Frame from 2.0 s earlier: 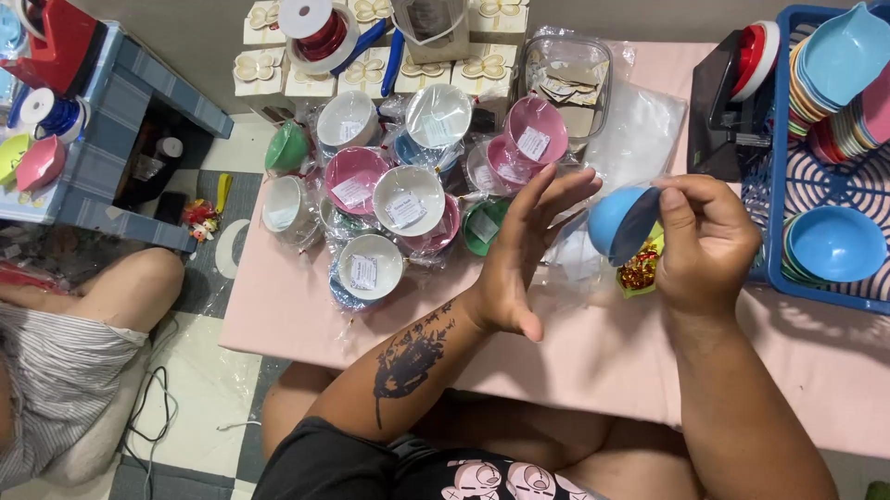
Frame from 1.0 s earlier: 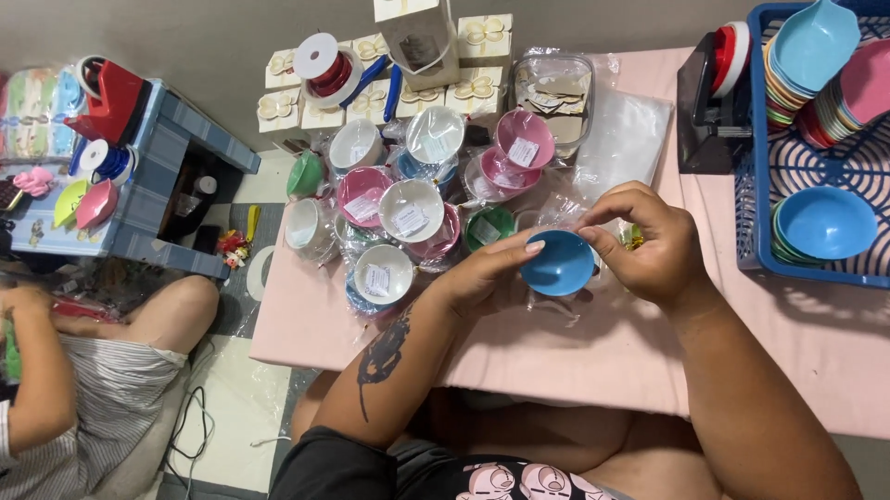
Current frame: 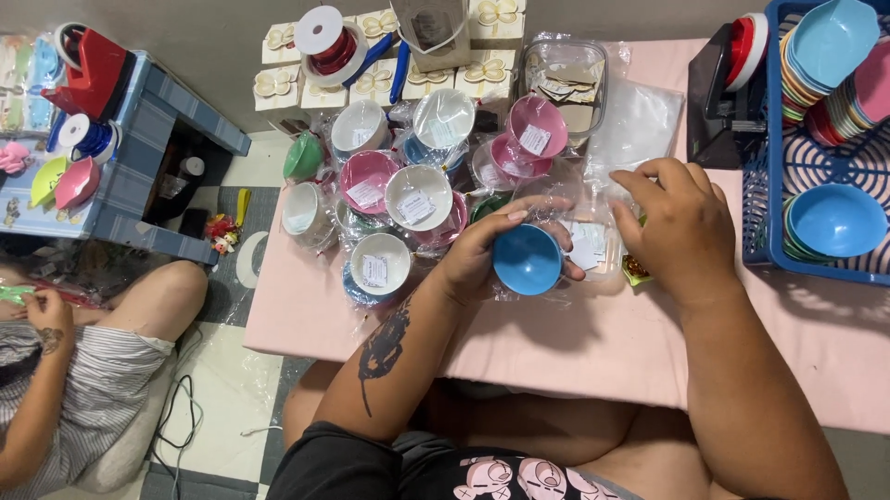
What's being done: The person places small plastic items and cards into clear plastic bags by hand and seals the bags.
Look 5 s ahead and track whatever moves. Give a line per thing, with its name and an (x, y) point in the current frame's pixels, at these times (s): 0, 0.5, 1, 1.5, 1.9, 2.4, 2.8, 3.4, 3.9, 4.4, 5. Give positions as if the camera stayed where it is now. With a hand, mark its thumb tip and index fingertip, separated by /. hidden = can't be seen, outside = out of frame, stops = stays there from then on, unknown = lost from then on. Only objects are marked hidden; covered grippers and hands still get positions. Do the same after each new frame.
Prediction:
small blue plastic bowl: (527, 260) (524, 256) (534, 262) (538, 277) (543, 291) (543, 295) (541, 294) (544, 292) (548, 281) (574, 226) (569, 232)
clear plastic bag: (533, 250) (529, 248) (538, 254) (542, 272) (547, 284) (547, 289) (546, 287) (547, 285) (552, 275) (574, 235) (571, 238)
small white printed card: hidden hidden hidden (602, 213) (605, 207) (584, 245) (576, 266) (544, 288) (545, 276) (563, 223) (558, 228)
left hand: (526, 215)/(568, 206) (513, 216)/(558, 193) (529, 224)/(568, 207) (547, 232)/(579, 225) (557, 254)/(579, 237) (560, 253)/(582, 236) (558, 247)/(583, 237) (558, 245)/(578, 234) (559, 244)/(579, 237) (540, 238)/(544, 179) (540, 231)/(521, 175)
right hand: (618, 203)/(615, 174) (571, 248)/(574, 241) (593, 258)/(590, 241) (621, 222)/(619, 205) (621, 213)/(635, 183) (604, 239)/(605, 229) (614, 242)/(593, 250) (589, 269)/(571, 254) (593, 260)/(579, 247) (631, 201)/(625, 197) (608, 212)/(604, 206)

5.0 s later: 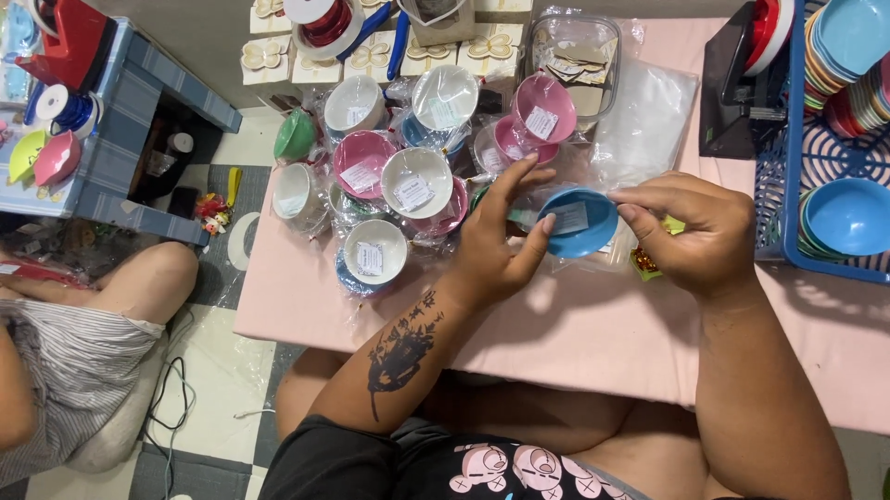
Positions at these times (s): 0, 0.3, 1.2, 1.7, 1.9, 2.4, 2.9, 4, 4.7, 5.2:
small blue plastic bowl: (578, 222) (574, 234) (556, 235) (541, 233) (539, 233) (540, 234) (550, 237) (553, 240) (547, 249) (549, 251)
clear plastic bag: (580, 229) (583, 233) (577, 235) (571, 228) (569, 228) (567, 231) (567, 233) (568, 237) (569, 235) (560, 243)
small white printed card: (567, 218) (566, 230) (557, 235) (550, 234) (547, 233) (540, 232) (549, 233) hidden hidden hidden
left hand: (548, 221)/(530, 160) (602, 262)/(573, 191) (581, 248)/(568, 199) (556, 241)/(555, 196) (556, 240)/(556, 196) (563, 243)/(551, 196) (575, 246)/(564, 199) (582, 244)/(568, 193) (557, 245)/(553, 223) (559, 238)/(555, 226)
right hand: (620, 202)/(616, 195) (613, 205)/(613, 205) (604, 230)/(611, 220) (599, 245)/(605, 215) (606, 229)/(605, 221) (622, 225)/(597, 204) (590, 229)/(592, 226) (585, 243)/(593, 224) (596, 262)/(608, 218) (567, 234)/(563, 236)

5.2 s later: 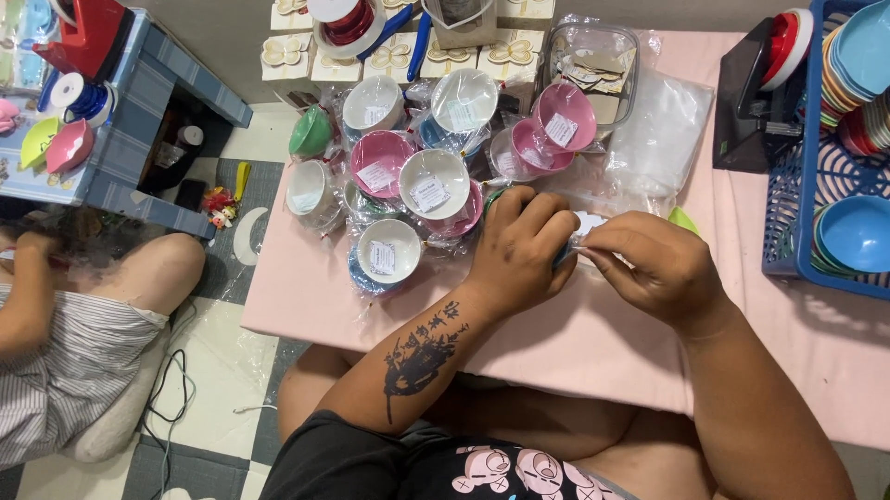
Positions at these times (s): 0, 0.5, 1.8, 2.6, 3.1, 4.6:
small blue plastic bowl: (562, 256) (562, 259) (565, 250) (563, 236) (571, 231) (559, 262)
left hand: (571, 244)/(568, 231) (576, 245)/(568, 239) (586, 261)/(583, 223) (574, 234)/(573, 220) (589, 245)/(587, 208) (585, 268)/(583, 254)
right hand: (582, 240)/(577, 241) (595, 237)/(571, 252) (596, 231)/(587, 236) (591, 235)/(582, 238) (596, 232)/(590, 243) (592, 275)/(588, 254)

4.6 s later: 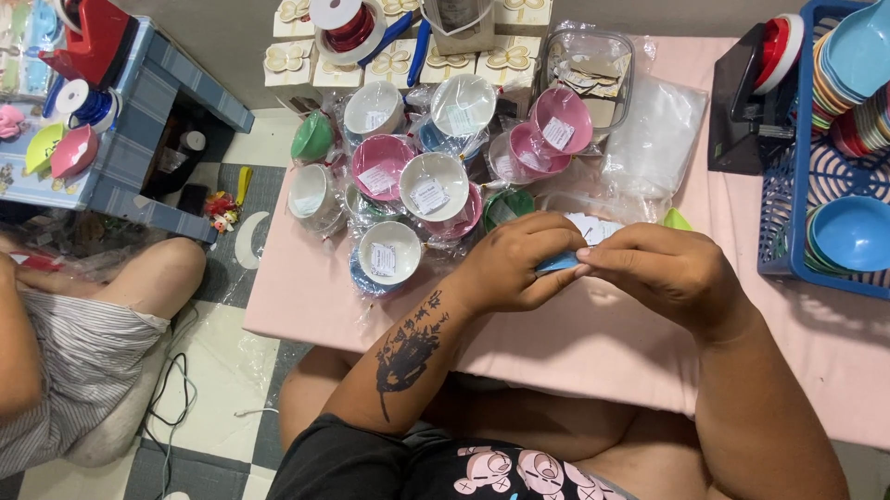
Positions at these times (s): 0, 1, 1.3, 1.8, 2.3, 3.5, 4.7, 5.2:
small blue plastic bowl: (558, 261) (569, 248) (567, 244) (579, 239) (576, 235) (556, 289) (541, 295) (553, 292)
clear plastic bag: (566, 260) (576, 246) (574, 244) (586, 238) (583, 235) (558, 292) (540, 299) (554, 297)
small white printed card: hidden hidden hidden hidden (572, 222) hidden (535, 300) (546, 299)
left hand: (583, 267)/(582, 253) (579, 266)/(591, 214) (582, 257)/(584, 210) (591, 267)/(590, 219) (594, 265)/(578, 237) (587, 271)/(590, 270) (576, 273)/(581, 277) (587, 274)/(588, 278)
right hand: (591, 273)/(587, 253) (606, 251)/(604, 242) (601, 241)/(596, 235) (606, 237)/(603, 225) (612, 238)/(610, 229) (582, 254)/(581, 264) (596, 284)/(579, 255) (596, 265)/(587, 256)

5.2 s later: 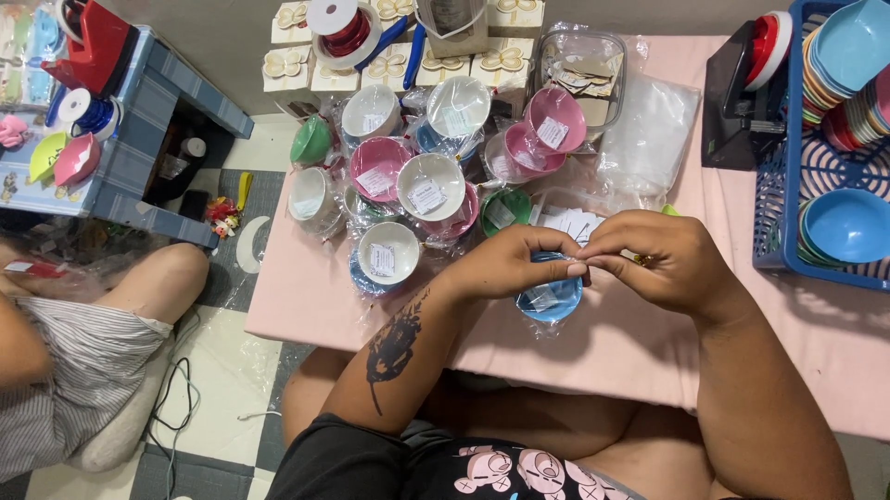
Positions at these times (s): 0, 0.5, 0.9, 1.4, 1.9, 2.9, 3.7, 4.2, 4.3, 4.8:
clear plastic bag: (551, 294) (564, 289) (553, 274) (556, 276) (556, 279) (560, 281) (557, 281) (564, 295) (559, 298) (551, 299)
small white printed card: (542, 297) (554, 296) (546, 279) (548, 281) (548, 285) (549, 287) (548, 286) (554, 299) (551, 305) (544, 305)
gold twist tie: hidden hidden hidden hidden hidden hidden hidden (602, 248) (590, 256) (586, 269)
left hand: (582, 272)/(584, 276) (590, 270)/(590, 269) (576, 242)/(574, 251) (579, 247)/(575, 254) (580, 250)/(580, 255) (582, 254)/(574, 261) (580, 253)/(572, 261) (591, 276)/(593, 282) (591, 284)/(592, 289) (589, 292)/(588, 296)
right hand: (591, 262)/(582, 254) (599, 237)/(581, 236) (670, 229)/(659, 224) (653, 259)/(644, 218) (643, 208)/(644, 178) (660, 261)/(644, 253) (668, 251)/(664, 249) (608, 244)/(610, 239) (598, 254)/(595, 244) (592, 261)/(587, 258)

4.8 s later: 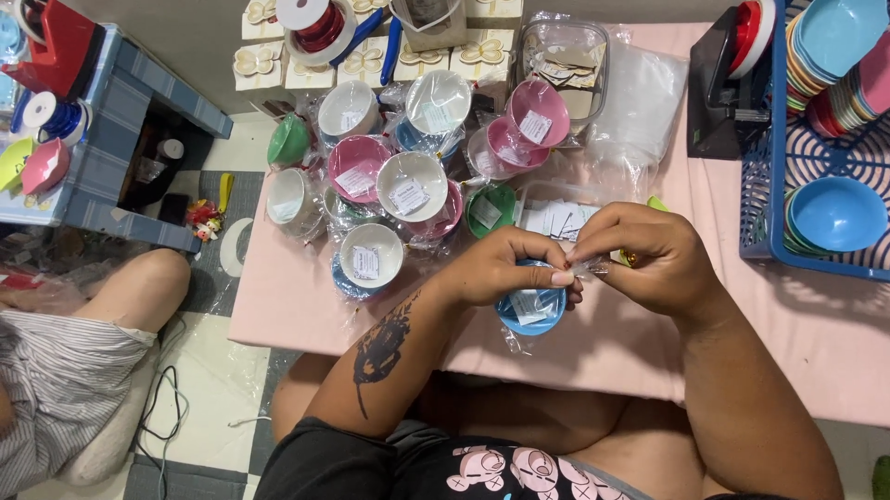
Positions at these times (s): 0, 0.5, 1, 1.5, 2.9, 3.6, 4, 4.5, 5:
small blue plastic bowl: (531, 301) (523, 300) (532, 297) (544, 280) (539, 271) (541, 274) (535, 280) (532, 282) (538, 273)
clear plastic bag: (537, 299) (529, 299) (535, 296) (547, 282) (542, 272) (544, 276) (536, 283) (533, 284) (539, 274)
small white printed card: (530, 306) (522, 306) (528, 304) (539, 288) (535, 275) (535, 283) (530, 287) (527, 287) (531, 280)
gold twist tie: (572, 267) (566, 268) (570, 259) (574, 248) (572, 238) (571, 245) (560, 249) (565, 252) (568, 242)
left hand: (574, 291)/(574, 294) (566, 284)/(568, 290) (572, 277)/(576, 285) (569, 253)/(570, 234) (567, 245)/(569, 234) (567, 252)/(569, 243) (560, 256)/(564, 246) (563, 259)/(566, 250) (560, 247)/(565, 237)
right hand: (577, 258)/(571, 256) (574, 279)/(563, 257) (572, 262)/(567, 258) (582, 243)/(577, 243) (581, 236)/(577, 228) (578, 238)/(575, 239) (575, 238)/(560, 241) (570, 253)/(568, 254) (573, 242)/(577, 243)

